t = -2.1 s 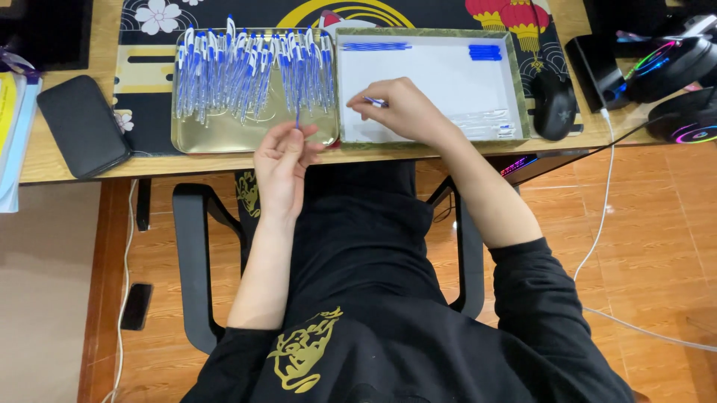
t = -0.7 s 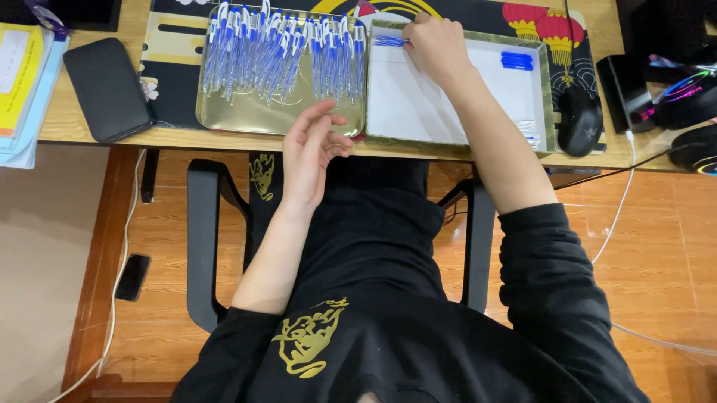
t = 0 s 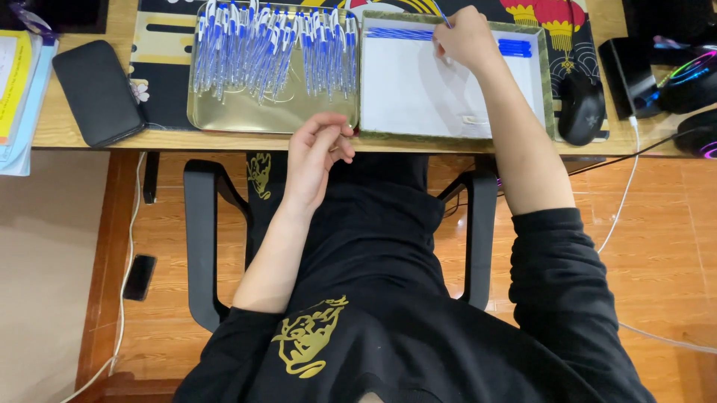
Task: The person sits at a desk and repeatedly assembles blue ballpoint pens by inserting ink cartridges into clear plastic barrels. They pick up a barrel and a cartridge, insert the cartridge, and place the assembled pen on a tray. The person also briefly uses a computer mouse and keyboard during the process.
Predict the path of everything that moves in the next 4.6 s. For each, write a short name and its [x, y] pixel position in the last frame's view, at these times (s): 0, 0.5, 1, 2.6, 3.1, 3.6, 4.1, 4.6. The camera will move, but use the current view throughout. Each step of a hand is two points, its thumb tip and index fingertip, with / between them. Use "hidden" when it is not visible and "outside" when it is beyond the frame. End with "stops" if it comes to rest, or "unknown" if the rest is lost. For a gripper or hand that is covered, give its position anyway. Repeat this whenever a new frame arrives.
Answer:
blue ink cartridge: [446, 21] [445, 19] [445, 23] outside outside outside outside outside
right hand: [446, 34]/[441, 54] [443, 34]/[439, 57] [447, 36]/[443, 57] outside outside outside outside outside

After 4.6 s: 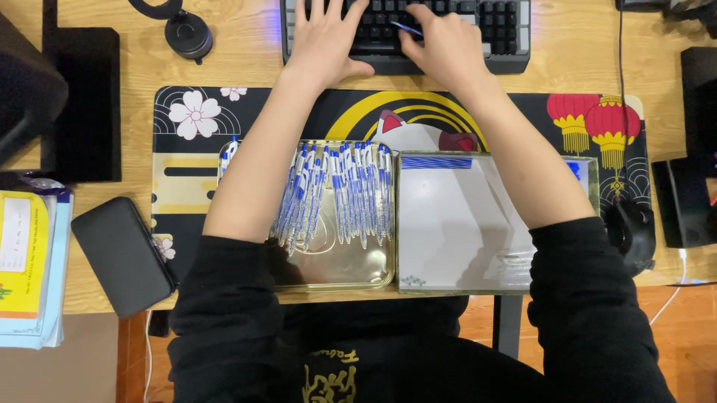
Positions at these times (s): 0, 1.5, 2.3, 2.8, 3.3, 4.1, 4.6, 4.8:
blue ink cartridge: [410, 30] [458, 32] [482, 24] [642, 138] outside outside outside [473, 386]
clear pen barrel with white clip: hidden hidden hidden hidden [337, 206] [446, 385] [438, 377] [431, 376]
blue pen push-button: hidden hidden hidden hidden hidden [447, 378] [433, 370] [419, 360]
left hand: [371, 68]/outside [361, 56]/outside [332, 81]/[321, 39] [342, 194]/[341, 187] [338, 215]/[340, 182] [446, 400]/[450, 376] [450, 385]/[448, 365] [439, 380]/[436, 359]
right hand: [409, 30]/[414, 5] [462, 37]/[461, 23] [493, 34]/[476, 16] [629, 133]/[602, 128] [702, 315]/[662, 281] outside outside/[452, 402] [544, 348]/[546, 338]

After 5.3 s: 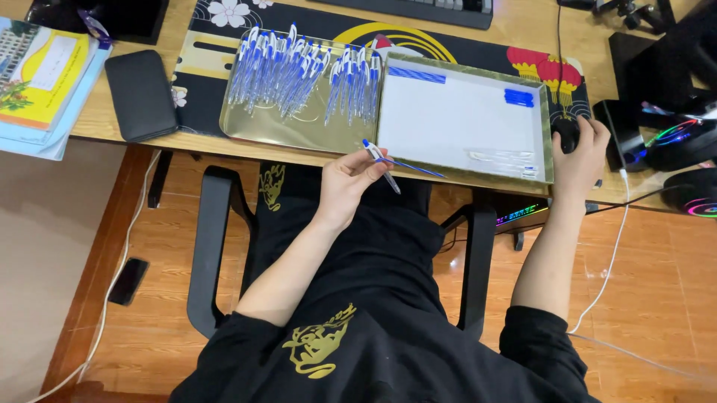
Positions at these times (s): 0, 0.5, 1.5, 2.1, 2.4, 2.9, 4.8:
blue ink cartridge: [410, 167] [410, 166] [429, 181] [436, 178] [453, 189] [470, 179] [516, 86]
clear pen barrel with white clip: [382, 167] [381, 167] [396, 180] [405, 179] [413, 188] [395, 174] [408, 173]
blue pen push-button: [366, 143] [366, 139] [384, 152] [409, 173] [424, 181] [368, 150] [508, 84]
left hand: [385, 167]/[386, 153] [384, 164]/[385, 151] [403, 175]/[402, 161] [410, 186]/[406, 172] [416, 195]/[415, 179] [395, 174]/[396, 157] [409, 182]/[409, 174]
right hand: [561, 134]/[581, 119] [561, 134]/[582, 120] [419, 180]/[411, 172] [436, 175]/[418, 171] [424, 178]/[417, 171] [462, 172]/[438, 164] [511, 91]/[514, 92]

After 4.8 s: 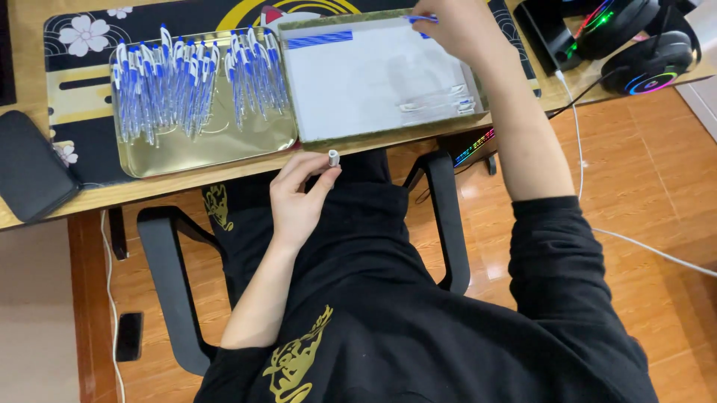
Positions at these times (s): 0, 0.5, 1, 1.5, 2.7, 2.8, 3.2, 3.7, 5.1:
blue ink cartridge: [426, 19] [433, 30] [386, 110] hidden [465, 17] [466, 15] [427, 61] [435, 69] [310, 153]
clear pen barrel with white clip: [334, 159] [339, 159] [336, 187] [327, 126] [425, 24] [429, 27] [427, 68] [429, 95] [425, 93]
blue ink cartridge: hidden hidden hidden hidden [336, 132] [335, 132] [337, 132] [338, 130] [281, 146]
left hand: [339, 169]/[335, 160] [340, 170]/[338, 155] [320, 166]/[313, 146] [313, 157]/[320, 157] [335, 167]/[342, 162] [334, 168]/[342, 162] [333, 168]/[342, 164] [335, 167]/[341, 163] [311, 162]/[317, 166]
right hand: [423, 27]/[426, 26] [436, 33]/[442, 30] [357, 114]/[351, 113] [313, 145]/[307, 134] [431, 21]/[422, 34] [430, 19]/[419, 36] [426, 82]/[412, 39] [431, 91]/[434, 93] [289, 164]/[271, 156]

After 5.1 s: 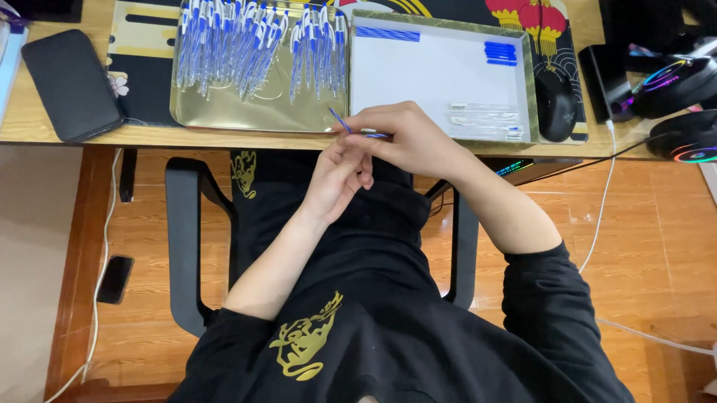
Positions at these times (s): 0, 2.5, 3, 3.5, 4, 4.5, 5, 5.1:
blue ink cartridge: [372, 134] outside outside outside outside [496, 23] [451, 101] [415, 112]
clear blue-and-white ballpoint pen: hidden hidden hidden hidden hidden hidden [275, 49] [299, 82]
right hand: [349, 140]/[333, 129] outside outside outside outside outside/[476, 11] [453, 95]/[435, 98] [420, 109]/[402, 107]

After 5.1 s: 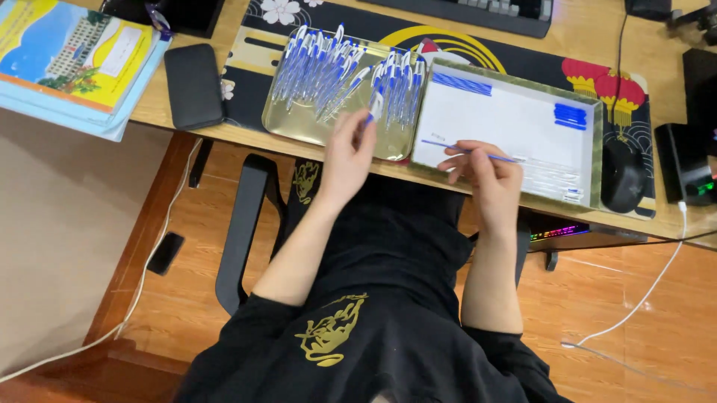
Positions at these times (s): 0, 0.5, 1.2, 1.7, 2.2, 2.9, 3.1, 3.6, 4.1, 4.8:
blue ink cartridge: [473, 151] [447, 175] [437, 187] [442, 185] [441, 189] [451, 192] [449, 189] [451, 181] [434, 172] [428, 171]
clear blue-and-white ballpoint pen: [374, 109] [399, 166] [401, 166] [400, 161] [405, 165] [409, 169] [412, 172] [418, 180] [414, 180] [411, 179]
black computer mouse: [622, 176] [622, 176] [622, 176] [622, 176] [622, 176] [622, 176] [622, 176] [622, 176] [622, 176] [618, 161]
left hand: [374, 124]/[375, 109] [400, 164]/[409, 152] [407, 160]/[406, 146] [404, 159]/[402, 149] [407, 162]/[407, 154] [412, 168]/[412, 157] [412, 169]/[412, 159] [420, 177]/[420, 164] [413, 170]/[418, 162] [410, 169]/[417, 167]
right hand: [479, 150]/[461, 145] [443, 170]/[426, 164] [420, 174]/[413, 164] [419, 172]/[414, 165] [420, 174]/[417, 168] [430, 174]/[421, 170] [429, 174]/[422, 168] [427, 178]/[424, 168] [654, 144]/[671, 136] [613, 151]/[628, 140]

